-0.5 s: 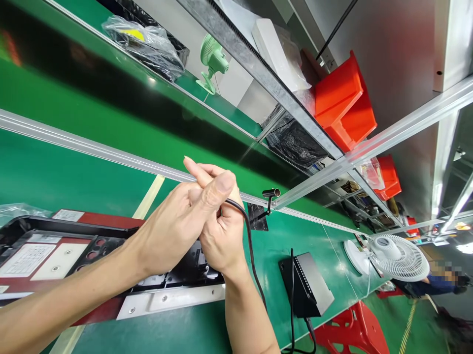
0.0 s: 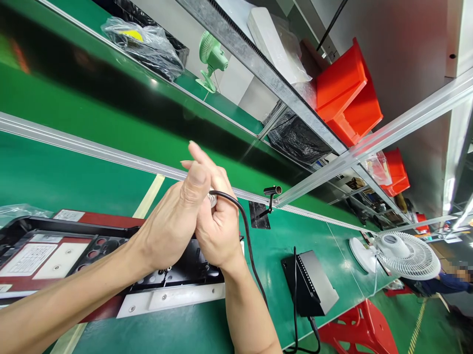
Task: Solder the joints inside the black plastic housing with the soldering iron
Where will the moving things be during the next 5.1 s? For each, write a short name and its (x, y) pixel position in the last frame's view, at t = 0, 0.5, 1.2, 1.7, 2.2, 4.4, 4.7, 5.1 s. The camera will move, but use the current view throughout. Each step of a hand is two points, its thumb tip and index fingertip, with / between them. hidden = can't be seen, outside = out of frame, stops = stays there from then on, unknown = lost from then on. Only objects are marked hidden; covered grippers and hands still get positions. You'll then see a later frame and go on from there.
right hand: (176, 182)/(166, 154) (185, 179)/(153, 182) (171, 181)/(154, 197) (179, 179)/(147, 198) (184, 179)/(144, 198) (170, 171)/(141, 193) (167, 174)/(140, 190) (172, 174)/(143, 194)

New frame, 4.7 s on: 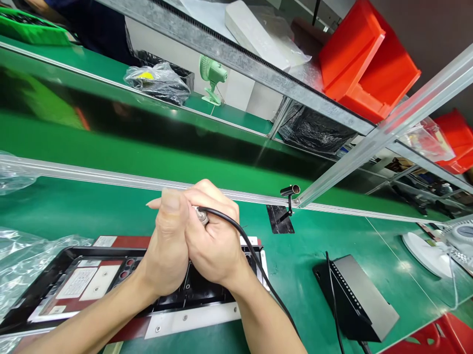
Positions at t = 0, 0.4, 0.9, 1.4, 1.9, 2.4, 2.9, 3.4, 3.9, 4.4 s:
left hand: (186, 192)/(224, 224) (181, 185)/(204, 223) (178, 182)/(217, 227) (189, 181)/(207, 230) (189, 182)/(215, 232) (191, 186)/(223, 228) (192, 188)/(228, 224) (190, 188)/(226, 225) (194, 189)/(229, 225) (196, 188)/(229, 225)
right hand: (160, 196)/(141, 216) (164, 196)/(142, 219) (167, 196)/(142, 216) (158, 198)/(148, 218) (160, 201)/(147, 218) (153, 204)/(139, 210) (153, 206)/(142, 211) (146, 209)/(137, 205) (159, 202)/(144, 212) (160, 204)/(141, 210)

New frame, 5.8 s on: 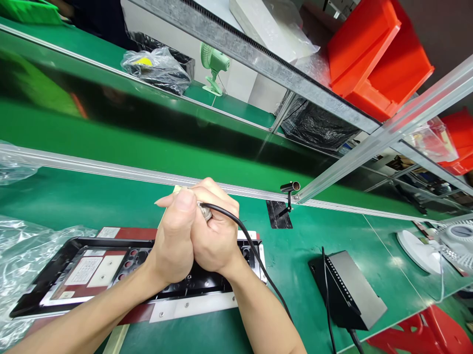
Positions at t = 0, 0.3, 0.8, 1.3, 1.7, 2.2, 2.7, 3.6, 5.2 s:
right hand: (181, 196)/(158, 214) (179, 197)/(159, 212) (165, 200)/(156, 211) (172, 197)/(155, 212) (162, 201)/(151, 204) (161, 202)/(155, 211) (159, 202)/(152, 206) (161, 201)/(159, 210) unknown

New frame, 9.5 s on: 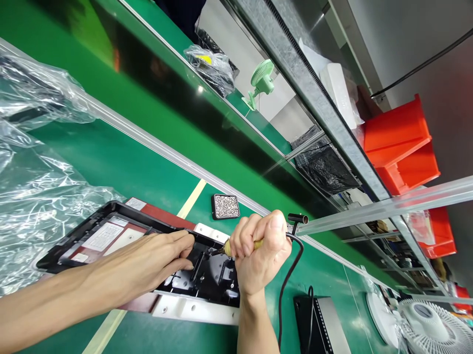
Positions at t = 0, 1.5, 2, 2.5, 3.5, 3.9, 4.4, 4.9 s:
right hand: (267, 204)/(260, 247) (270, 205)/(258, 250) (269, 206)/(256, 247) (259, 209)/(254, 246) (260, 209)/(255, 248) (261, 208)/(255, 246) (262, 210)/(256, 247) (269, 207)/(257, 247)

